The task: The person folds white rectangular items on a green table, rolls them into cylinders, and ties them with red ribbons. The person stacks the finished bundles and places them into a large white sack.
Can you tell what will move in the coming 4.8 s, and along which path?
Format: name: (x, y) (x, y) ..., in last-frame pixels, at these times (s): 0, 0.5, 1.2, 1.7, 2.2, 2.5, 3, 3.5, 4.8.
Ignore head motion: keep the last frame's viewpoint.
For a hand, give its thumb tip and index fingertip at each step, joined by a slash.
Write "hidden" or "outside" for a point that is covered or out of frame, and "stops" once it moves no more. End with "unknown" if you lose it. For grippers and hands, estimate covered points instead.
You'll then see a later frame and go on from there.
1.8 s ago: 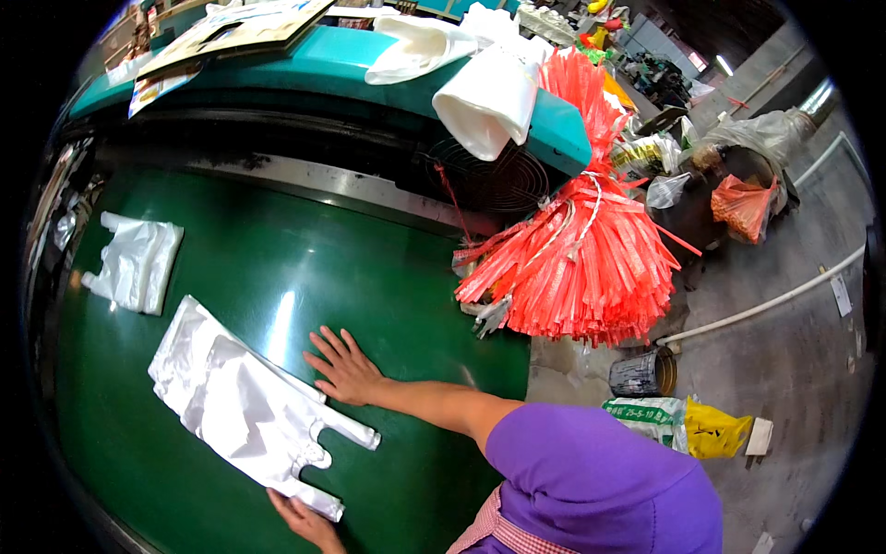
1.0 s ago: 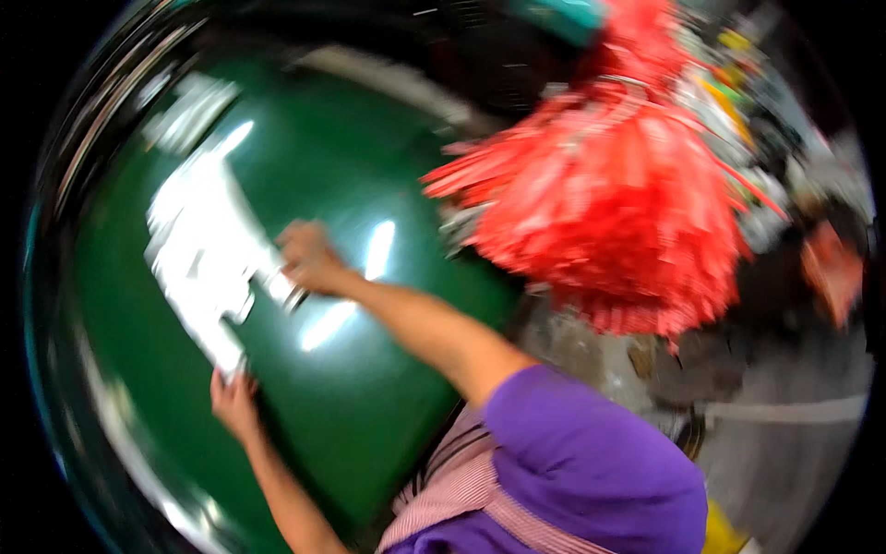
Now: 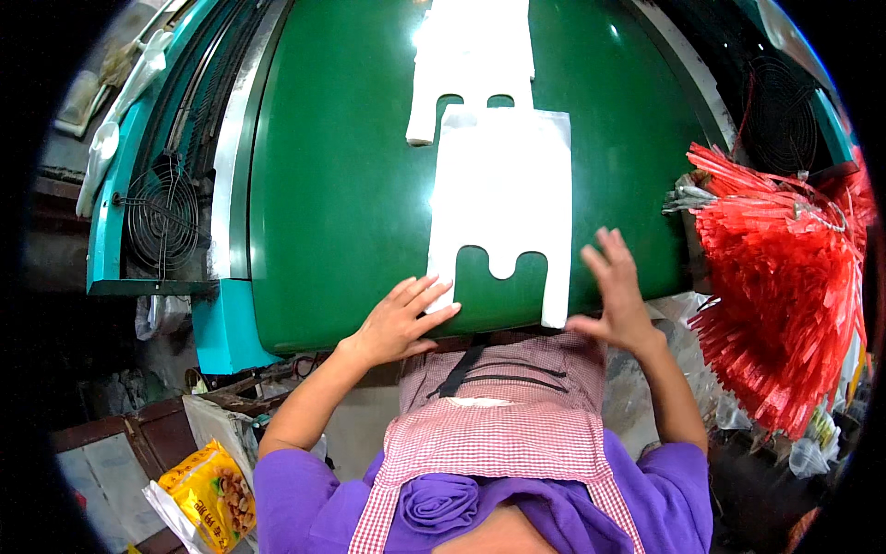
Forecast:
white plastic bag stack: (501, 194) (505, 215) (507, 201) (507, 193) (505, 189) (506, 253) (525, 243) (543, 244) (483, 223)
left hand: (432, 347)/(456, 309) (427, 352)/(445, 322) (487, 261)/(500, 237) (504, 235)/(499, 221) (479, 246)/(498, 227) (468, 290)/(486, 276) (487, 293)/(508, 265) (524, 255)/(531, 225) (477, 221)/(488, 205)
right hand: (571, 317)/(584, 259) (576, 320)/(563, 310) (519, 269)/(521, 261) (509, 272)/(517, 218) (563, 258)/(542, 241) (544, 285)/(519, 270) (536, 312)/(540, 255) (643, 188)/(640, 179) (517, 283)/(521, 274)

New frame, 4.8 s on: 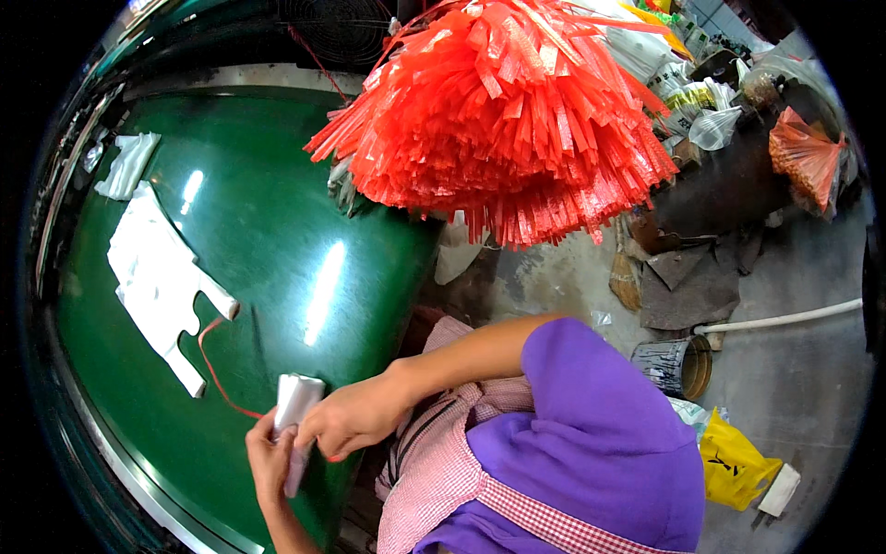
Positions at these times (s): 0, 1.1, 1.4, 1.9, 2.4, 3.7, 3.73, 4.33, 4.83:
white plastic bag stack: (293, 427) (315, 432) (284, 430) (169, 509) stops
white plastic bag stack: (163, 294) (163, 294) (163, 294) (212, 343) (283, 437) (270, 425) (270, 423) (306, 449) (326, 455)
red ribbon: (263, 414) (300, 441) (281, 427) (167, 508) stops
left hand: (289, 431)/(281, 409) (248, 442)/(247, 446) (218, 497)/(213, 494) (211, 512)/(189, 506) (340, 527)/(334, 518) (307, 471)/(291, 458) (304, 471)/(288, 458) (306, 489)/(302, 475) (344, 498)/(324, 480)
right hand: (345, 464)/(342, 450) (318, 465)/(313, 456) (277, 463)/(243, 441) (242, 407)/(240, 389) (391, 436)/(361, 449) (357, 495)/(312, 478) (350, 486)/(316, 464) (337, 435)/(313, 447) (354, 467)/(323, 446)

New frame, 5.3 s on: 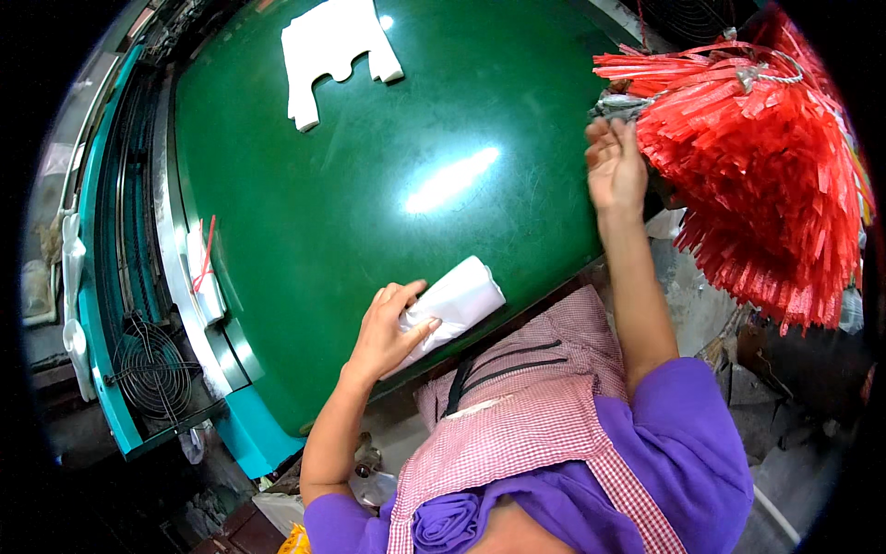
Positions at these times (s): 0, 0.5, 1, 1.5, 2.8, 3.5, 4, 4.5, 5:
white plastic bag stack: (443, 313) (393, 355) (389, 338) (322, 321) (421, 276) (383, 345) (289, 271) (218, 283) (211, 271)
white plastic bag stack: (336, 48) (336, 48) (336, 48) (336, 48) (336, 48) (336, 48) (336, 48) (336, 68) (368, 280)
red ribbon: hidden (584, 148) (542, 169) (390, 326) (366, 272) (369, 340) (291, 272) (218, 284) (209, 267)
red ribbon: hidden hidden hidden (461, 239) (488, 147) stops
left hand: (429, 324)/(420, 291) (387, 361)/(389, 341) (379, 353)/(390, 326) (321, 332)/(325, 311) (383, 276)/(387, 276) (324, 304)/(319, 311) (281, 324)/(264, 310) (234, 311)/(220, 298) (400, 414)/(387, 368)
right hand: (615, 127)/(599, 124) (509, 229)/(504, 230) (483, 200)/(482, 225) (439, 328)/(454, 331) (405, 310)/(411, 305) (400, 374)/(393, 357) (394, 197)/(378, 164) (326, 135)/(336, 116) (453, 365)/(403, 322)

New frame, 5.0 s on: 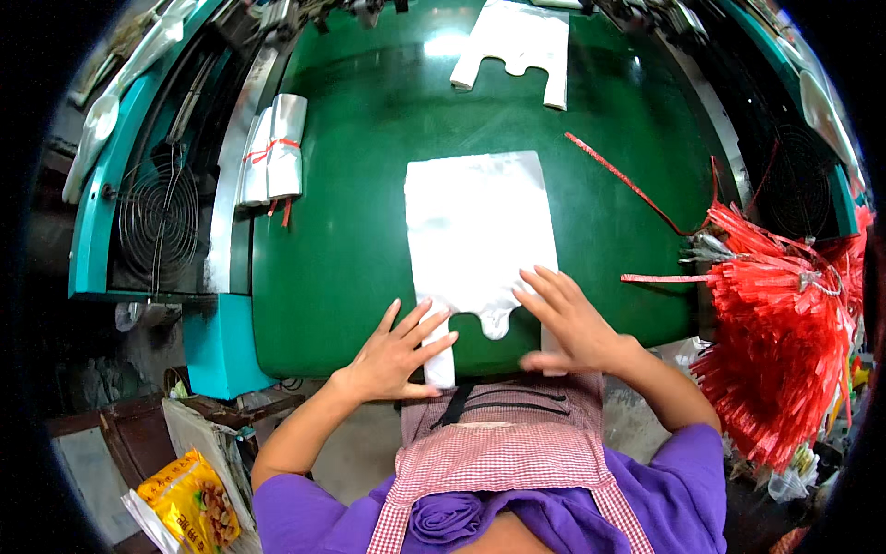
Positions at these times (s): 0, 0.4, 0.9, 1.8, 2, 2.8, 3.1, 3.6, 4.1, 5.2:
white plastic bag stack: (479, 242) (476, 261) (485, 263) (487, 231) (487, 303) (502, 303) (520, 294) (506, 302) (491, 313) (514, 289)
red ribbon: (644, 197) (644, 197) (644, 197) (644, 197) (644, 197) (644, 197) (644, 197) (622, 274) (537, 303) (508, 274)
left hand: (433, 385)/(452, 333) (442, 352)/(452, 340) (487, 359)/(506, 342) (482, 292)/(490, 276) (465, 343)/(479, 329) (469, 346)/(482, 321) (505, 291)/(503, 265) (505, 299)/(511, 289) (493, 302)/(514, 266) (474, 232)/(468, 238)
right hand: (530, 357)/(517, 295) (555, 364)/(540, 354) (517, 327)/(507, 303) (573, 272)/(544, 255) (548, 305)/(523, 273) (540, 342)/(543, 307) (549, 263)/(550, 247) (550, 279)/(539, 267) (536, 278)/(512, 298) (509, 310)/(515, 303)

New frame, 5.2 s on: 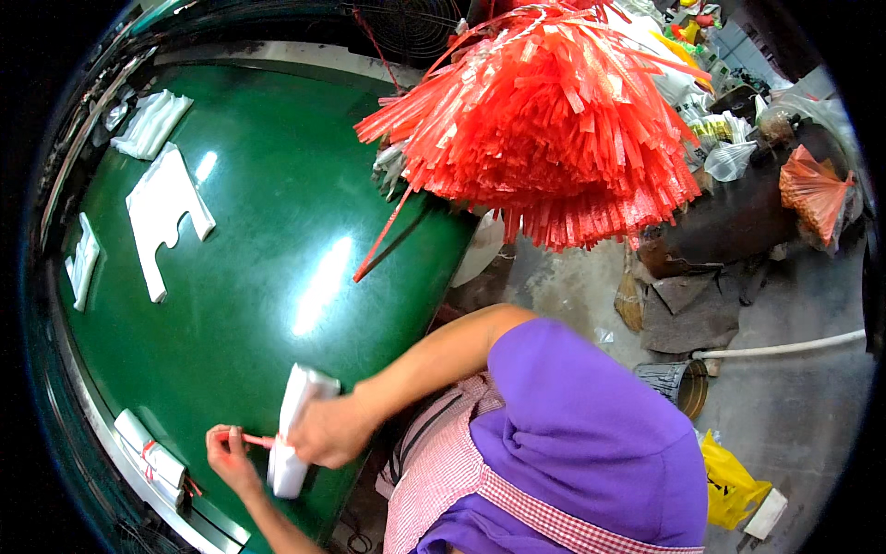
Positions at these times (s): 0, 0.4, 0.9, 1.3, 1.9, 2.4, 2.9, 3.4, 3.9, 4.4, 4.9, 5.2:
white plastic bag stack: (298, 432) (221, 420) (163, 467) (148, 456) stops
white plastic bag stack: (163, 208) (163, 208) (169, 214) (217, 332) (263, 383) (255, 380) (249, 372) (256, 383) (301, 416) (325, 438) (330, 442) (314, 466)
red ribbon: (273, 442) (218, 435) (152, 471) (141, 458) stops
red ribbon: (382, 235) (382, 235) (382, 235) (382, 235) (382, 235) (382, 235) (382, 235) (382, 235) (382, 235) (382, 235) (382, 235) (294, 304)
left hand: (242, 426)/(245, 433) (224, 461)/(198, 443) (169, 485)/(155, 473) (212, 486)/(189, 471) (304, 504)/(299, 498) (302, 473)/(290, 454) (258, 429)/(243, 418) (275, 463)/(267, 443) (285, 472)/(281, 457) (322, 495)/(306, 478) (323, 457)/(304, 442) (306, 486)/(296, 470)
right hand: (309, 451)/(307, 441) (223, 428)/(197, 411) (151, 288)/(153, 268) (238, 424)/(223, 402) (386, 419)/(350, 432) (295, 437)/(287, 426) (295, 439)/(258, 414) (293, 413)/(279, 403) (319, 423)/(295, 435) (352, 458)/(326, 437) (374, 255)/(377, 255) (301, 376)/(307, 377)

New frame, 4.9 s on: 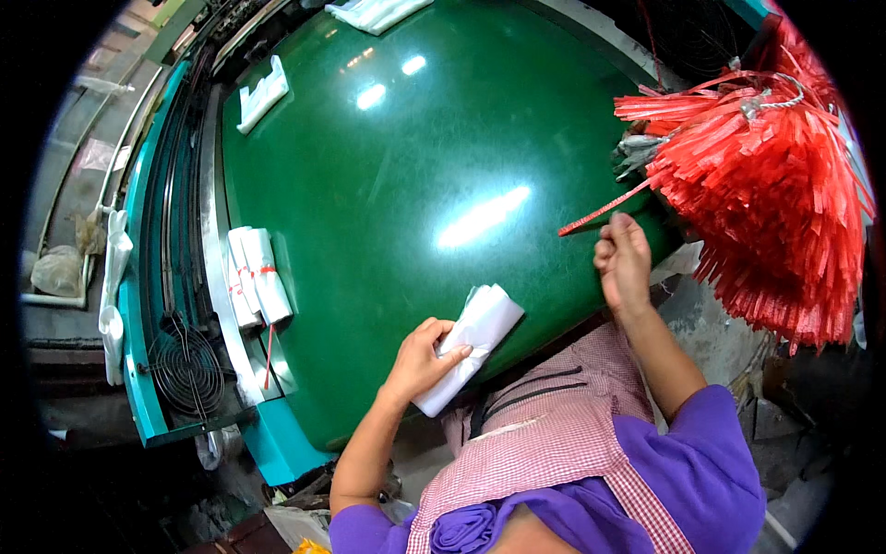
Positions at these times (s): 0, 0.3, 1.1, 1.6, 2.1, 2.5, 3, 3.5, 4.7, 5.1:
white plastic bag stack: (468, 346) (443, 358) (475, 309) (463, 319) (447, 326) (320, 267) (289, 280) (289, 279) hidden (270, 292)
white plastic bag stack: hidden hidden hidden hidden hidden (355, 18) (355, 18) hidden (279, 238) (418, 296)
pile of white plastic bags: (378, 12) (378, 12) (378, 12) (378, 12) (378, 12) (378, 12) (378, 12) (387, 26) (428, 129) (428, 129)
red ribbon: (604, 209) (520, 217) (437, 288) (442, 302) (414, 315) (316, 270) (286, 279) (285, 276) hidden (269, 289)
left hand: (469, 352)/(459, 332) (443, 367)/(441, 350) (450, 310)/(449, 297) (452, 319)/(446, 322) (381, 295)/(377, 300) (319, 296)/(297, 269) (292, 291)/(287, 276) (295, 278)/(288, 269) (380, 253)/(340, 240) (423, 405)/(386, 374)
right hand: (609, 213)/(608, 214) (499, 277)/(501, 280) (470, 314)/(476, 322) (453, 301)/(447, 306) (456, 347)/(448, 334) (394, 230)/(379, 202) (368, 89)/(368, 79) (388, 52)/(392, 51) (322, 127)/(296, 72) (514, 368)/(473, 329)

